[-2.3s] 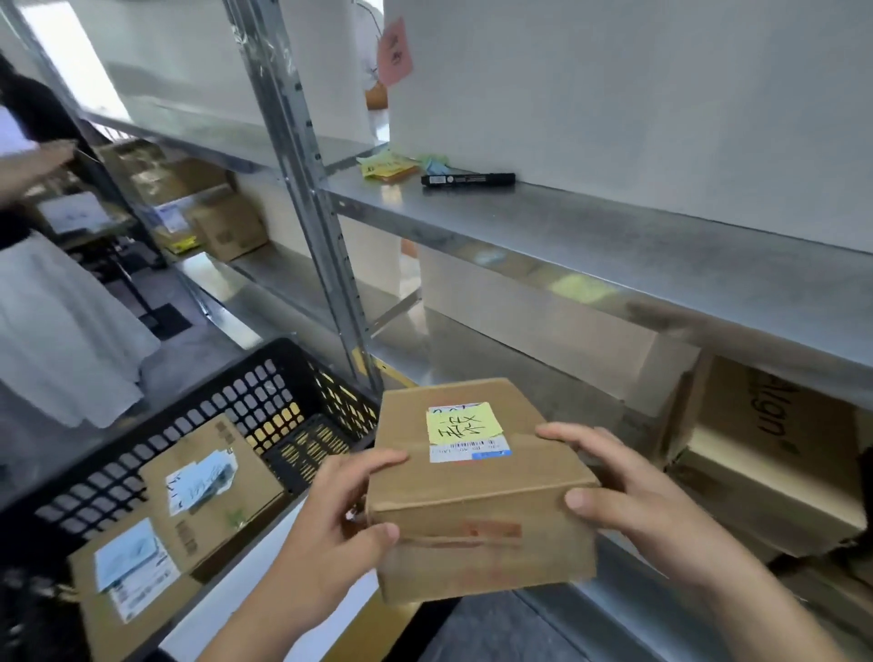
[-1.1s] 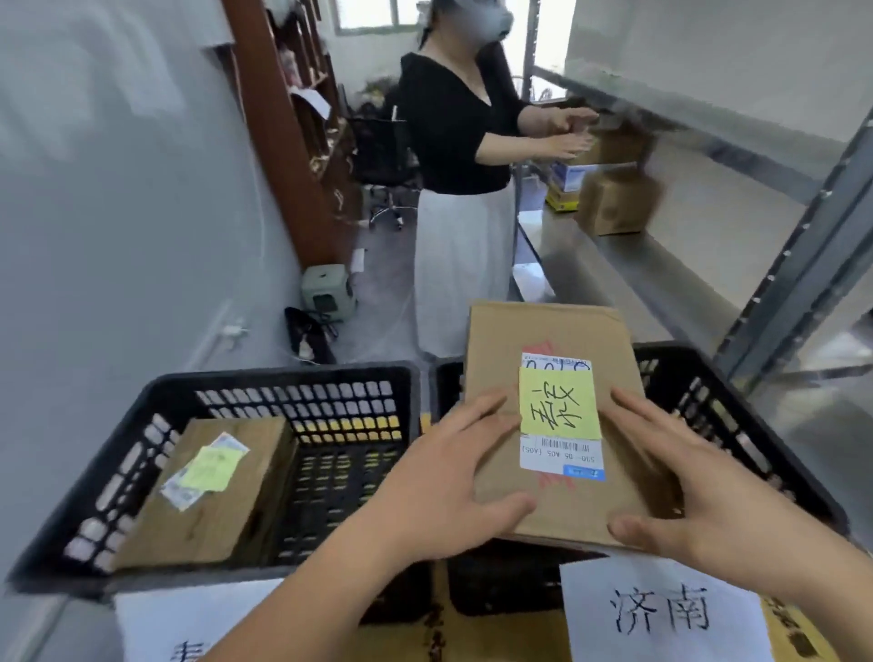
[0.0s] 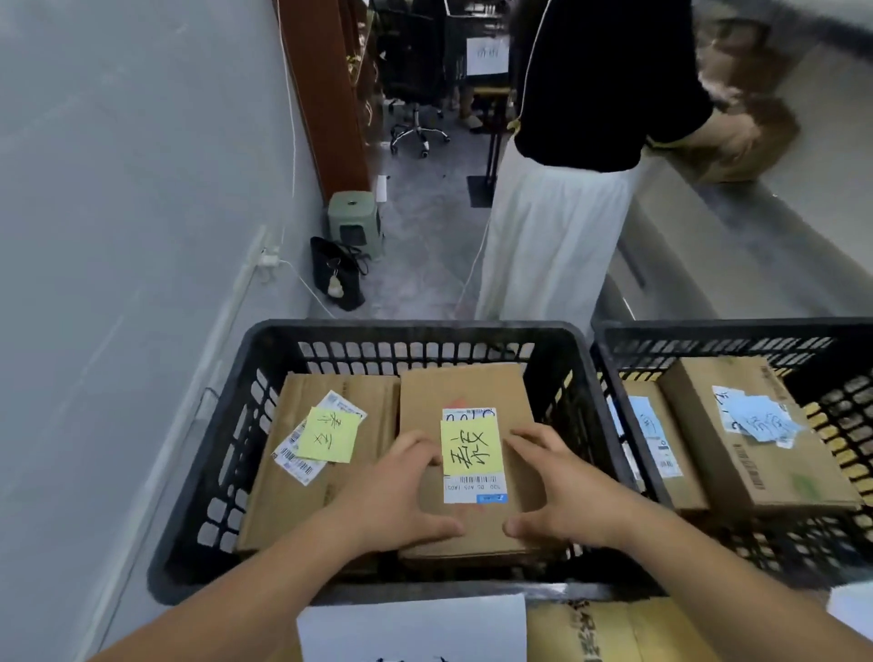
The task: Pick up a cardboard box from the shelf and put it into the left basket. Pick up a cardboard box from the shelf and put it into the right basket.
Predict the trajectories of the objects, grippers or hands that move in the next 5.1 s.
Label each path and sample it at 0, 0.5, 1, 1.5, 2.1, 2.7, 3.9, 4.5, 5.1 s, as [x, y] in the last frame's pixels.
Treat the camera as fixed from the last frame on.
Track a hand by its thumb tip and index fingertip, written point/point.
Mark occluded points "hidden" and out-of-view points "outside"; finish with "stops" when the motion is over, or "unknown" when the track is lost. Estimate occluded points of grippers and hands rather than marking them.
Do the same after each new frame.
cardboard box with yellow 泰安 note: [468, 461] [464, 471] [454, 471] [448, 474] [444, 427] stops
left hand: [473, 526]/[455, 453] [459, 524]/[443, 459] [423, 519]/[426, 481] [465, 501]/[470, 434] outside outside outside unknown
right hand: [502, 529]/[505, 427] [484, 538]/[483, 453] [485, 528]/[470, 429] [492, 495]/[492, 418] outside outside unknown

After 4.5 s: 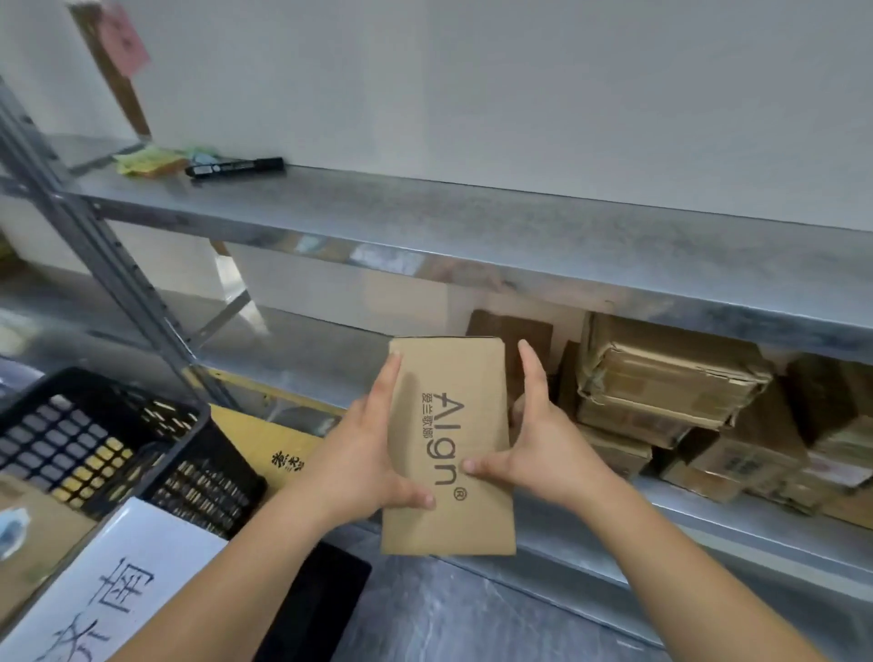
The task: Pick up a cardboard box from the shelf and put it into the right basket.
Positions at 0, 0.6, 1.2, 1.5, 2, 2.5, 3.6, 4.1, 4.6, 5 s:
Align cardboard box with yellow 济南 note: [449, 444] [286, 532] outside outside outside outside outside outside outside outside
left hand: [441, 508]/[394, 346] [245, 577]/[181, 547] outside outside unknown
right hand: [460, 472]/[528, 338] [279, 566]/[324, 485] outside outside outside unknown

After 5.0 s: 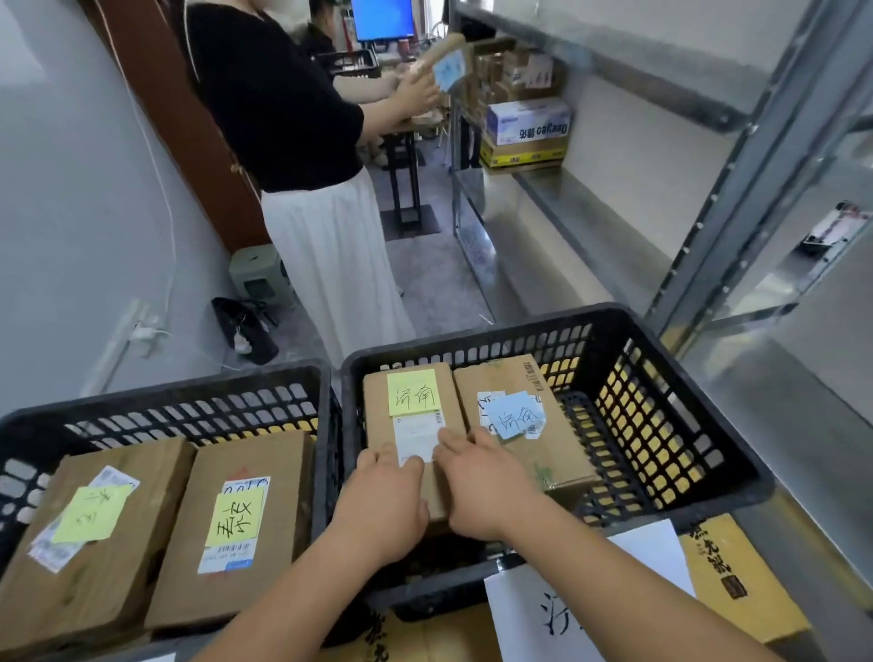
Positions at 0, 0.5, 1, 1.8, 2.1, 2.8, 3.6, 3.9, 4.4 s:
left hand: [426, 497]/[415, 471] [548, 510]/[558, 445] outside outside outside outside outside outside outside
right hand: [454, 504]/[437, 458] [578, 506]/[597, 439] outside outside outside outside outside outside outside

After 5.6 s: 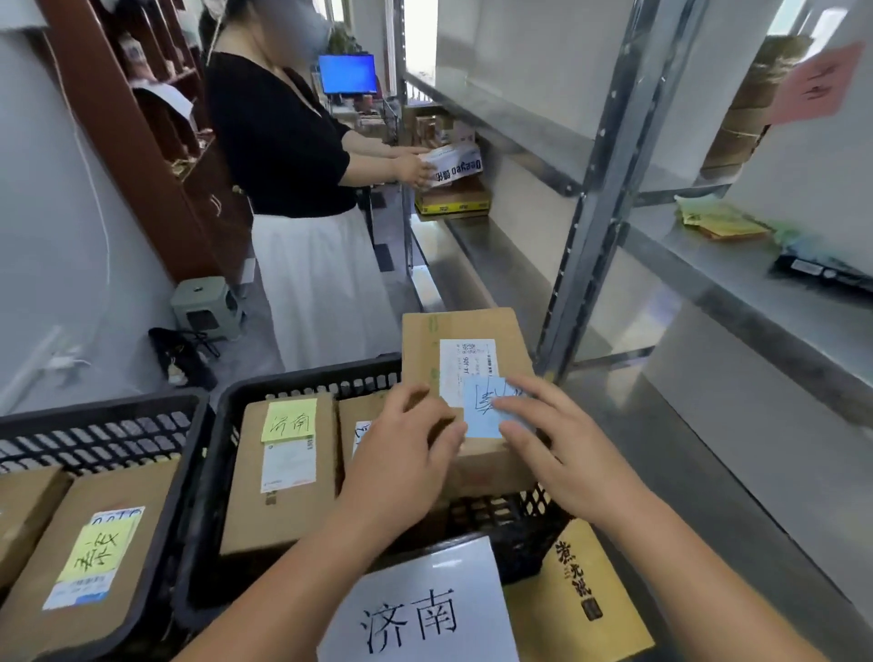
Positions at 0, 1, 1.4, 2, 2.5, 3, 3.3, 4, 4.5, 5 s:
cardboard box with red print and blue note: [471, 396] [481, 420] [475, 428] [473, 445] stops
left hand: [463, 422]/[461, 411] [485, 456]/[470, 422] [478, 454]/[468, 433] [471, 485]/[465, 463] [481, 471]/[464, 403] [580, 533]/[590, 447] outside/[732, 591] outside unknown
right hand: [503, 423]/[492, 397] [509, 450]/[496, 409] [504, 454]/[490, 425] [487, 480]/[476, 464] [502, 455]/[506, 400] [598, 527]/[644, 470] outside/[823, 653] unknown

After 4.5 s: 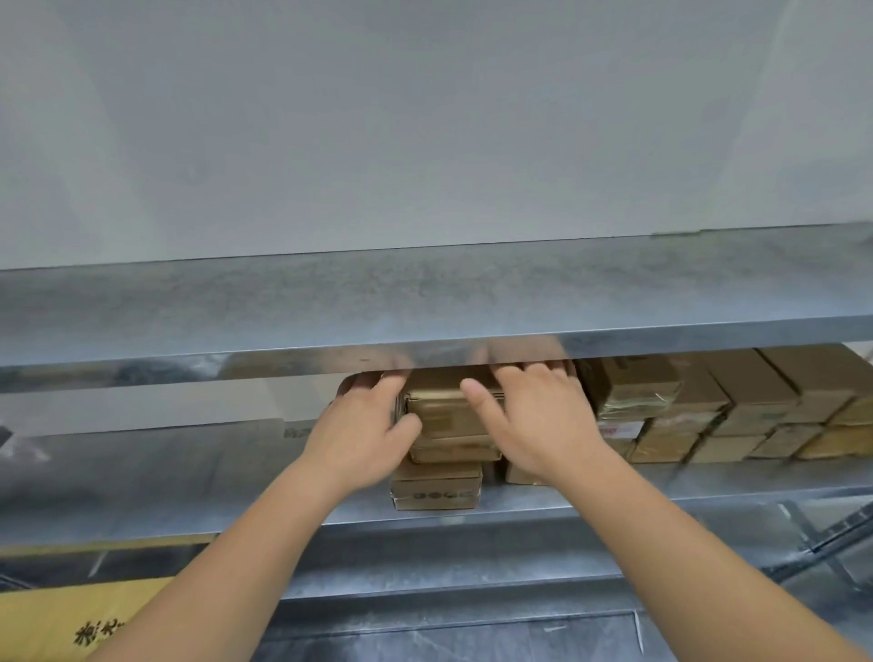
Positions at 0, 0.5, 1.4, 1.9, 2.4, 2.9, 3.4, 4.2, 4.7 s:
worn flat cardboard box with yellow note: [471, 403] [470, 415] outside outside outside outside outside hidden hidden
left hand: [410, 415]/[410, 365] [423, 414]/[419, 401] outside outside outside outside outside unknown
right hand: [470, 376]/[499, 392] [479, 400]/[508, 370] outside/[255, 641] outside/[154, 659] outside/[65, 589] outside outside unknown

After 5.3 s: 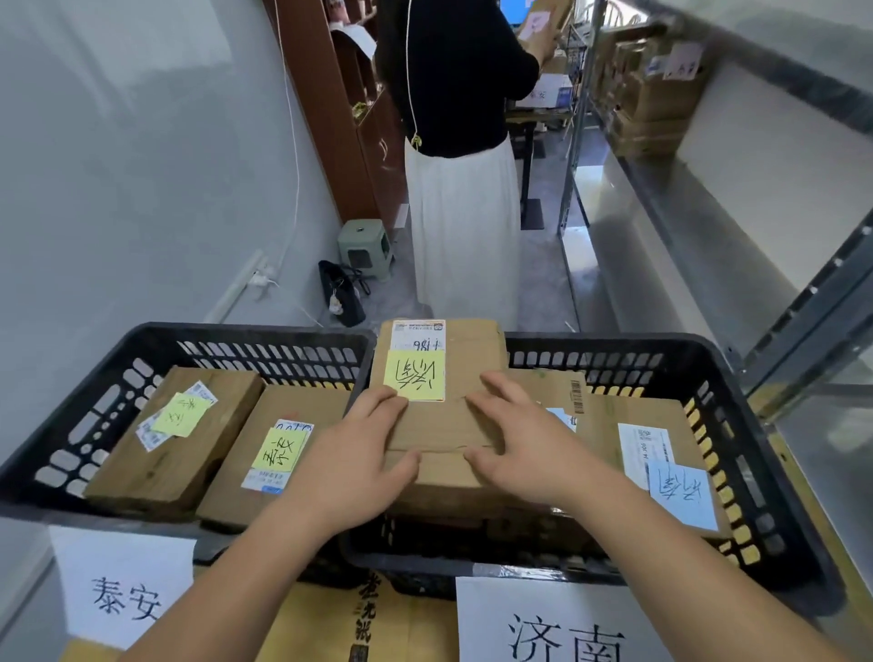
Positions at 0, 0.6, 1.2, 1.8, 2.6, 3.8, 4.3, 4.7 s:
left hand: [418, 448]/[406, 397] [402, 449]/[403, 383] outside/[652, 616] unknown
right hand: [466, 448]/[470, 388] [483, 452]/[497, 381] outside unknown

